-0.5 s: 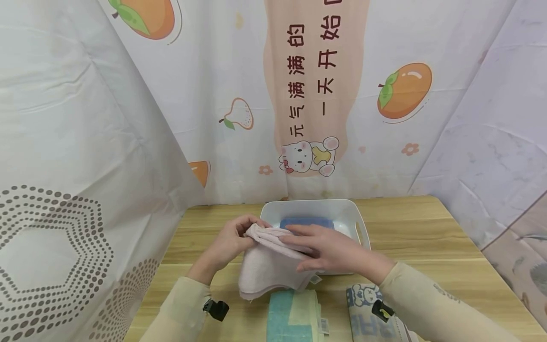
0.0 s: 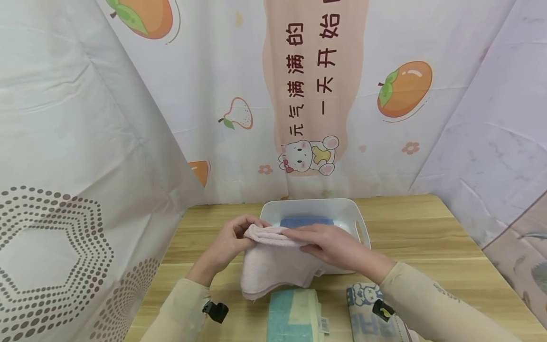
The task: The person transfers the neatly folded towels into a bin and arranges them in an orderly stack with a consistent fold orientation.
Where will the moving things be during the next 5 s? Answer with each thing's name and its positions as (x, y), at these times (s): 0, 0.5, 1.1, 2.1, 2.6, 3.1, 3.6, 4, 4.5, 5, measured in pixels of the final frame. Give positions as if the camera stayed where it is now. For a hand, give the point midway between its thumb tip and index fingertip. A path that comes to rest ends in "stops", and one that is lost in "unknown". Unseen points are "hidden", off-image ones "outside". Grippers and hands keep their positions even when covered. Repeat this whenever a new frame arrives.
pink folded towel: (279, 262) (284, 263) (287, 261) (289, 252) (293, 250) (298, 252) (300, 254) (301, 251) (303, 248) (303, 244)
left hand: (260, 237) (257, 240) (258, 237) (258, 227) (258, 226) (260, 229) (261, 229) (260, 223) (274, 234) (275, 230)
right hand: (292, 244) (298, 237) (304, 224) (315, 222) (321, 220) (320, 225) (314, 235) (317, 230) (321, 226) (322, 226)

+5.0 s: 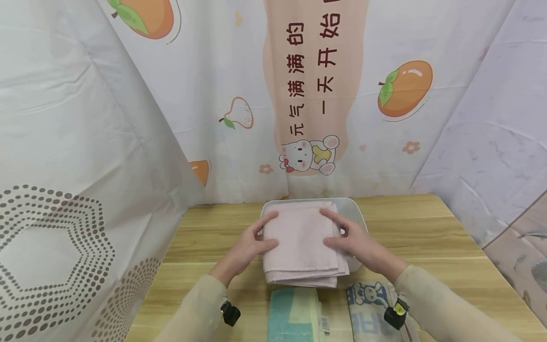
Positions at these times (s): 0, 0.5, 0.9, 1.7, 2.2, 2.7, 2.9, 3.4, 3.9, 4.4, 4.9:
pink folded towel: (303, 243) (305, 232) (306, 224) (308, 216) (307, 220) (308, 222) (308, 224) (309, 228) (309, 231) stops
left hand: (276, 229) (278, 219) (281, 212) (284, 206) (285, 212) (284, 215) (284, 216) (287, 219) (286, 225) stops
right hand: (322, 226) (327, 216) (328, 210) (326, 202) (324, 206) (323, 212) (324, 213) (326, 219) (325, 223) (325, 225) (325, 227)

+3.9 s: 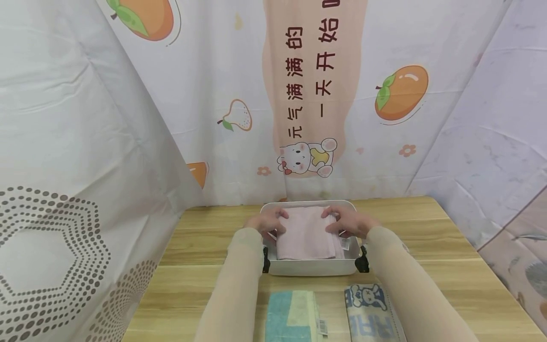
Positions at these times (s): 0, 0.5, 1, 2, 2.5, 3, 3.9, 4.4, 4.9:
left hand: (285, 227) (285, 228) (284, 230) (284, 233) (280, 230) (268, 219) (256, 227) stops
right hand: (323, 225) (323, 227) (323, 229) (326, 235) (326, 235) (329, 229) (345, 221) (362, 218) (377, 237)

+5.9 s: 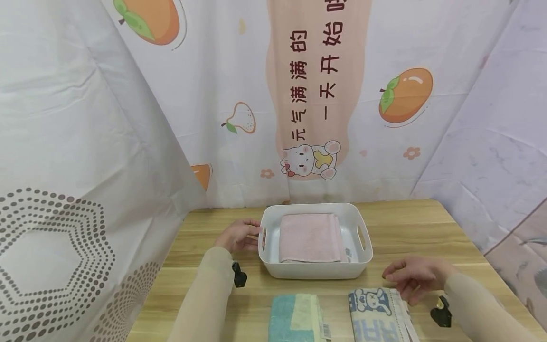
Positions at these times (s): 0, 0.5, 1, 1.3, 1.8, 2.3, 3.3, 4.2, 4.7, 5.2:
cream towel with blue bear print: (379, 316) (379, 316) (379, 316) (379, 316) (379, 316) (379, 316) (376, 312) (365, 292) (356, 282) (349, 273)
left hand: (260, 230) (259, 230) (259, 230) (259, 230) (259, 230) (260, 230) (262, 231) (262, 231) (262, 228) (267, 215)
right hand: (389, 280) (389, 288) (392, 295) (392, 296) (393, 300) (394, 302) (384, 287) (373, 269) (366, 258) (360, 249)

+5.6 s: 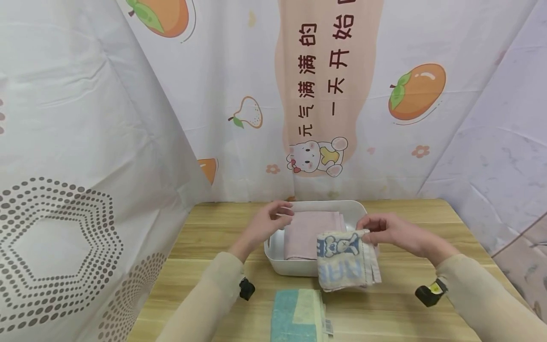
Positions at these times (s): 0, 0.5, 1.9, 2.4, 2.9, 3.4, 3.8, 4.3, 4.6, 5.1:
cream towel with blue bear print: (347, 260) (340, 246) (333, 239) (326, 226) (321, 224) (318, 226) (316, 233) (316, 235) stops
left hand: (291, 214) (311, 226) (320, 229) (310, 216) (307, 212) (305, 216) (304, 224) (304, 231) stops
right hand: (362, 237) (360, 227) (350, 217) (344, 209) (336, 208) (326, 217) (325, 225) (326, 228) (327, 229) (329, 234)

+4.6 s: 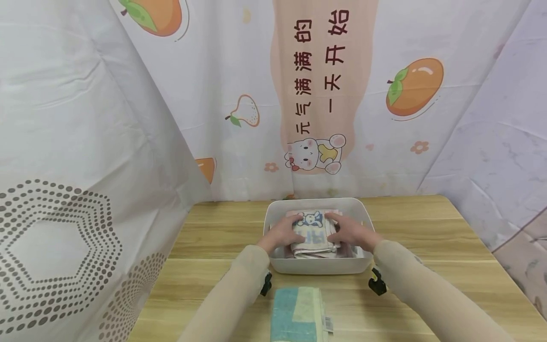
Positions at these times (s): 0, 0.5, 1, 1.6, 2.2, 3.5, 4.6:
left hand: (303, 230) (302, 233) (301, 234) (299, 236) (289, 265) (275, 296) (277, 301)
right hand: (326, 227) (328, 232) (329, 232) (344, 221) (368, 212) (368, 230) (368, 230)

